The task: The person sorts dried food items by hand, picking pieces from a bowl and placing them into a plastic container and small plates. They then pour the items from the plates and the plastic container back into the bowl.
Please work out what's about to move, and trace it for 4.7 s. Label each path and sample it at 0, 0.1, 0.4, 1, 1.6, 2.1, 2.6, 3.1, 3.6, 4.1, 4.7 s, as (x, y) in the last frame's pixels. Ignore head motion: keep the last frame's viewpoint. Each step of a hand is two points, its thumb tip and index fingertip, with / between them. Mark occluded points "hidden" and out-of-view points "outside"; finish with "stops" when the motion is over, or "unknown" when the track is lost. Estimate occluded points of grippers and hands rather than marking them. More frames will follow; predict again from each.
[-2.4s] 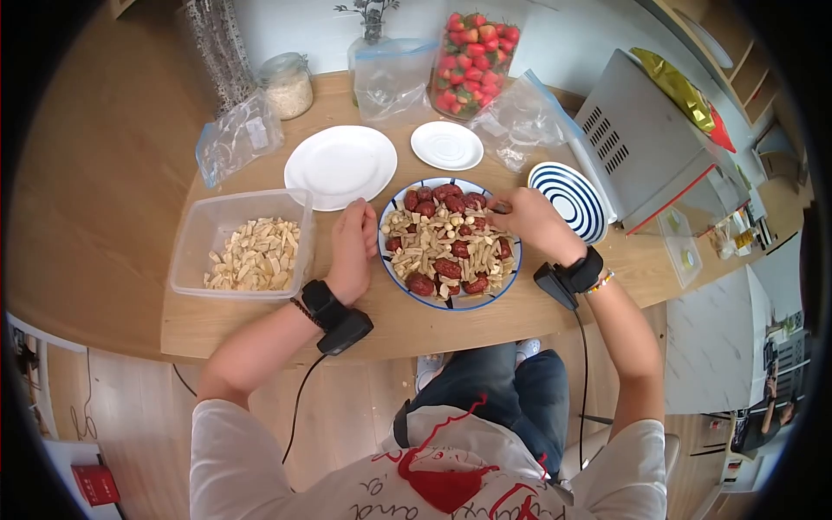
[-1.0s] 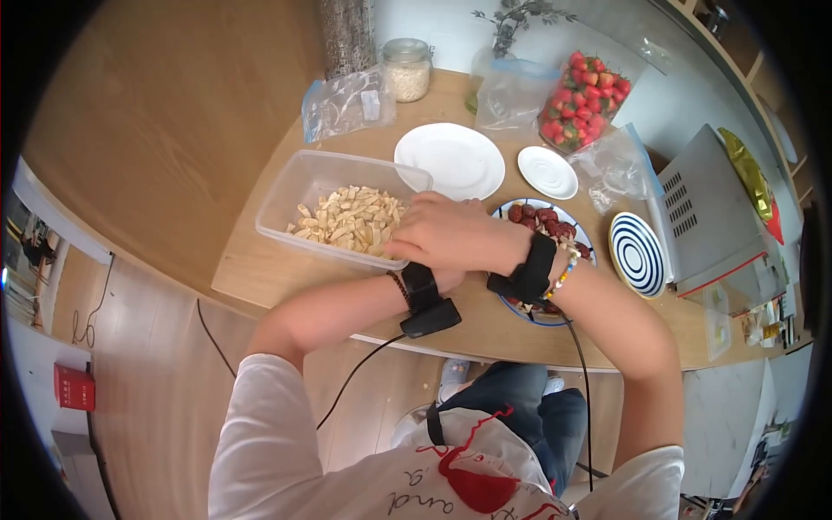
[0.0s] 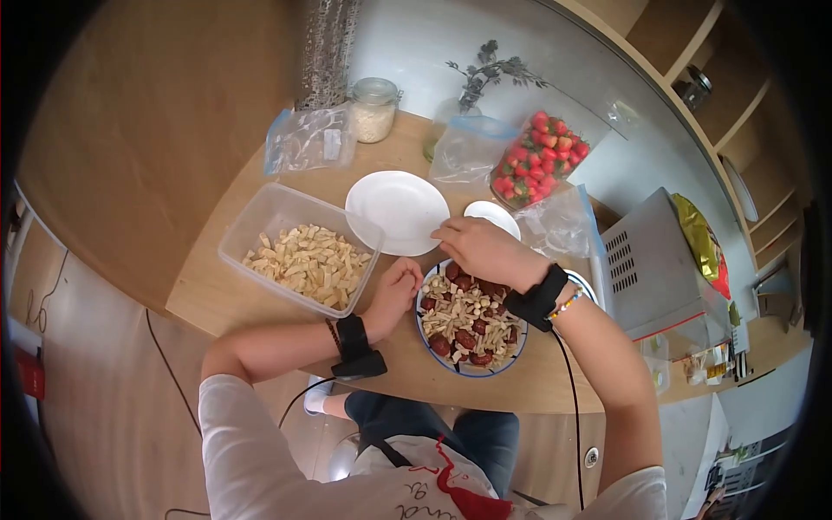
dried red date: (452, 270) (452, 270) (452, 270) (452, 270) (452, 270) (452, 270) (452, 270) (452, 270) (452, 270) (453, 268) (470, 269)
dried red date: (463, 281) (463, 281) (463, 281) hidden hidden (488, 287) (485, 293) (573, 318) (597, 359) stops
left hand: (414, 276)/(419, 278) (414, 277)/(419, 279) (412, 275)/(420, 275) (401, 272)/(401, 257) (400, 267)/(398, 248) (400, 261)/(403, 250) (399, 260)/(402, 248) (436, 276)/(439, 253) (471, 275)/(463, 261) (463, 271)/(461, 257) (466, 275)/(456, 260)
right hand: (449, 248)/(443, 240) (452, 249)/(447, 242) (475, 254)/(464, 246) (468, 291)/(454, 282) (472, 293)/(469, 280) (477, 292)/(472, 279) (470, 296)/(469, 280) (563, 301)/(561, 293) (604, 318)/(596, 311) (526, 324)/(521, 309) (518, 321)/(520, 304)

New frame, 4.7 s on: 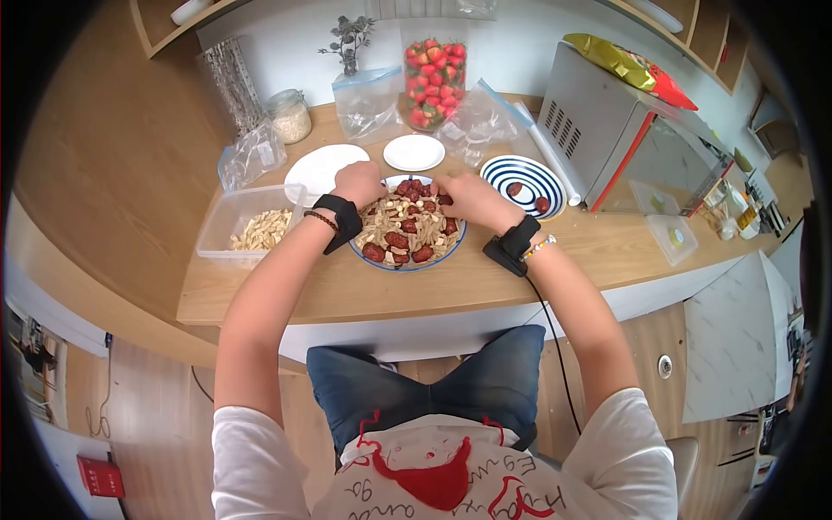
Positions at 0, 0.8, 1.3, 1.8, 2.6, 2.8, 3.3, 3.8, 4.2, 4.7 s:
dried red date: (380, 182) (391, 168) (415, 170) (451, 192) hidden hidden hidden hidden hidden hidden
dried red date: (445, 200) (456, 191) (508, 197) stops
dried red date: (373, 251) (373, 251) (373, 251) (375, 252) (378, 255) (377, 254) (377, 250) (448, 203) (508, 177) hidden
dried red date: (397, 239) (397, 239) (397, 239) (397, 239) (397, 239) (396, 239) (431, 207) (549, 181) hidden hidden
left hand: (384, 191)/(374, 184) (402, 173)/(381, 170) (428, 176)/(410, 173) (444, 196)/(429, 194) (374, 257)/(365, 239) (376, 258)/(368, 241) (373, 260)/(366, 244) (450, 214)/(427, 200) (508, 160)/(498, 155) (410, 165)/(413, 164)
right hand: (446, 207)/(438, 191) (464, 198)/(451, 180) (504, 187)/(502, 170) (459, 201)/(462, 189) (439, 218)/(431, 204) (407, 251)/(399, 233) (435, 216)/(436, 196) (541, 179)/(542, 169) (570, 187)/(568, 180) (457, 238)/(450, 229)

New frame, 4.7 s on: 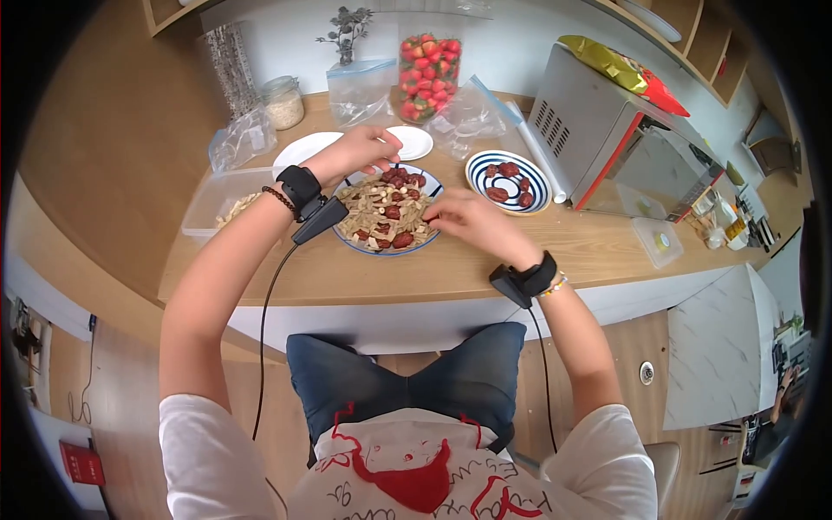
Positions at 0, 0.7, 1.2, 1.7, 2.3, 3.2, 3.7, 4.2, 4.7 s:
dried red date: (403, 239) (400, 238) (417, 194) (463, 181) (506, 170) hidden hidden hidden hidden
left hand: (396, 150)/(399, 150) (374, 212)/(378, 211) (379, 243)/(375, 235) (377, 241)/(370, 234) (378, 242)/(369, 229) (392, 192)/(388, 189) (383, 202)/(382, 205) (375, 237)/(379, 222) (379, 239)/(380, 225)
right hand: (438, 224)/(432, 215) (402, 245)/(405, 230) (419, 204)/(427, 194) (524, 162)/(525, 155) (511, 175)/(507, 165) (420, 202)/(416, 180) (462, 168)/(462, 161) (474, 179)/(471, 166) (401, 222)/(397, 205)

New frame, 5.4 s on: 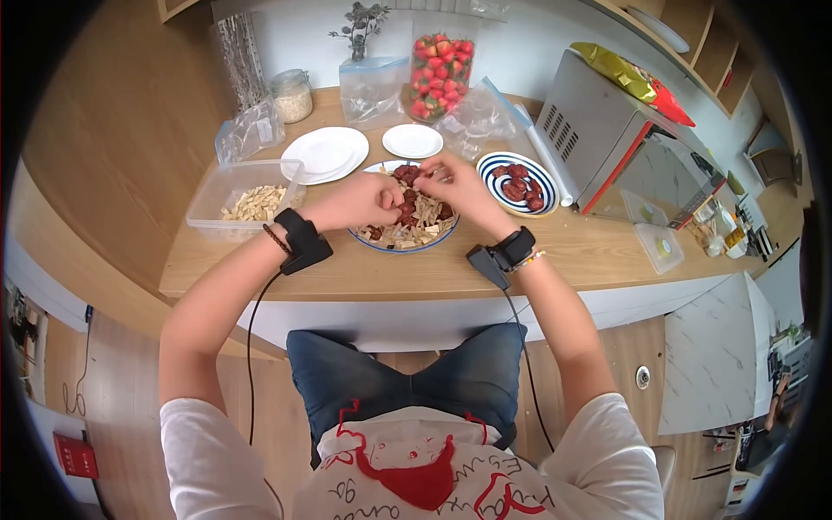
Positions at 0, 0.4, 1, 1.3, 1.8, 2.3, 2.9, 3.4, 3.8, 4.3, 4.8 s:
left hand: (396, 217)/(392, 209) (445, 149)/(435, 149) (423, 148)/(421, 148) (365, 194)/(366, 197) (374, 232)/(383, 227) (374, 234)/(381, 227) (379, 231)/(391, 226) (377, 227)/(377, 223) (384, 229)/(393, 218) (430, 175)/(438, 163) (403, 152)/(409, 150)
right hand: (420, 186)/(426, 175) (527, 162)/(529, 156) (528, 160)/(522, 152) (447, 191)/(442, 190) (440, 201)/(435, 197) (417, 200)/(413, 188) (414, 206)/(416, 191) (419, 196)/(423, 183) (429, 196)/(430, 184) (442, 167)/(427, 177) (518, 151)/(521, 164)

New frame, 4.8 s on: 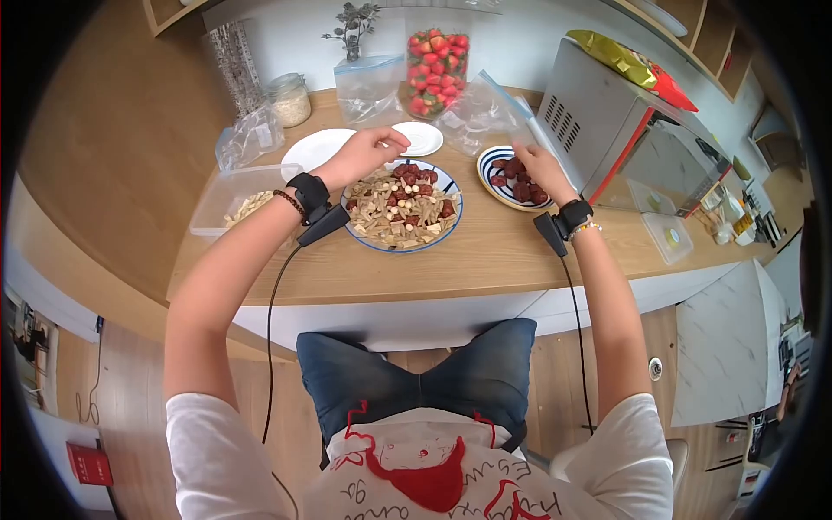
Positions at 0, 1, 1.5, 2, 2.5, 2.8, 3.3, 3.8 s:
left hand: (400, 151)/(406, 149) (406, 188)/(401, 178) (404, 161)/(394, 154) (420, 150)/(408, 144) (499, 159)/(495, 149) (434, 132)/(434, 123) (408, 177)/(407, 163) (413, 179)/(417, 165)
right hand: (518, 144)/(523, 157) (420, 177)/(424, 169) (414, 180)/(413, 170) (425, 167)/(425, 156) (534, 155)/(538, 148) (533, 152)/(531, 145) (438, 182)/(416, 173) (448, 180)/(438, 171)

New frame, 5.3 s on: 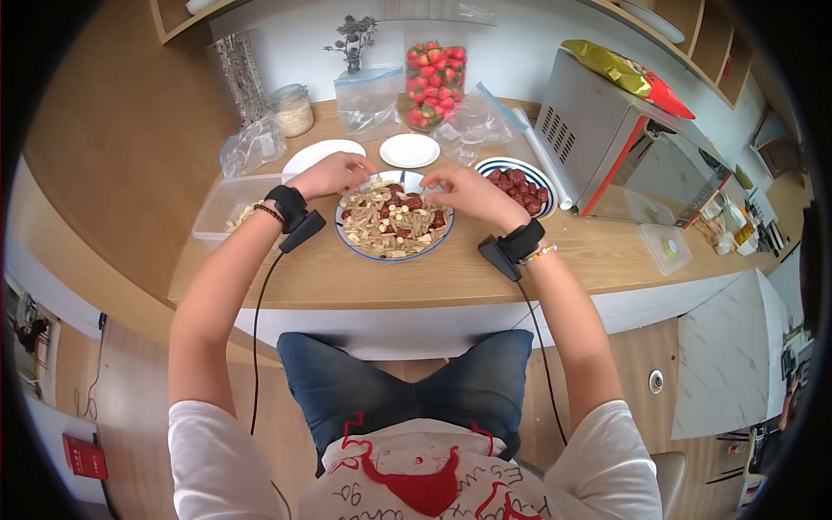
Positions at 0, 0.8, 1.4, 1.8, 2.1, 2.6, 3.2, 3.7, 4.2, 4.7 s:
dried red date: (438, 220) (438, 220) (438, 220) (438, 220) (438, 220) (437, 212) (430, 199) (533, 175) hidden hidden
dried red date: (412, 203) (461, 163) hidden hidden hidden hidden hidden hidden hidden hidden
dried red date: (393, 203) (394, 197) (479, 169) (490, 187) hidden hidden hidden hidden hidden hidden
left hand: (363, 180)/(374, 175) (390, 208)/(399, 198) (478, 158)/(477, 163) (476, 185)/(483, 174) (375, 168)/(382, 162) (373, 208)/(378, 198) (398, 201)/(393, 191) (466, 179)/(455, 171) (428, 161)/(430, 156) (340, 217)/(341, 207)
right hand: (433, 196)/(427, 183) (466, 168)/(467, 159) (535, 170)/(539, 170) (538, 176)/(536, 171) (473, 184)/(467, 177) (437, 224)/(426, 206) (430, 210)/(423, 187) (519, 174)/(528, 163) (509, 180)/(507, 174) (407, 187)/(398, 181)

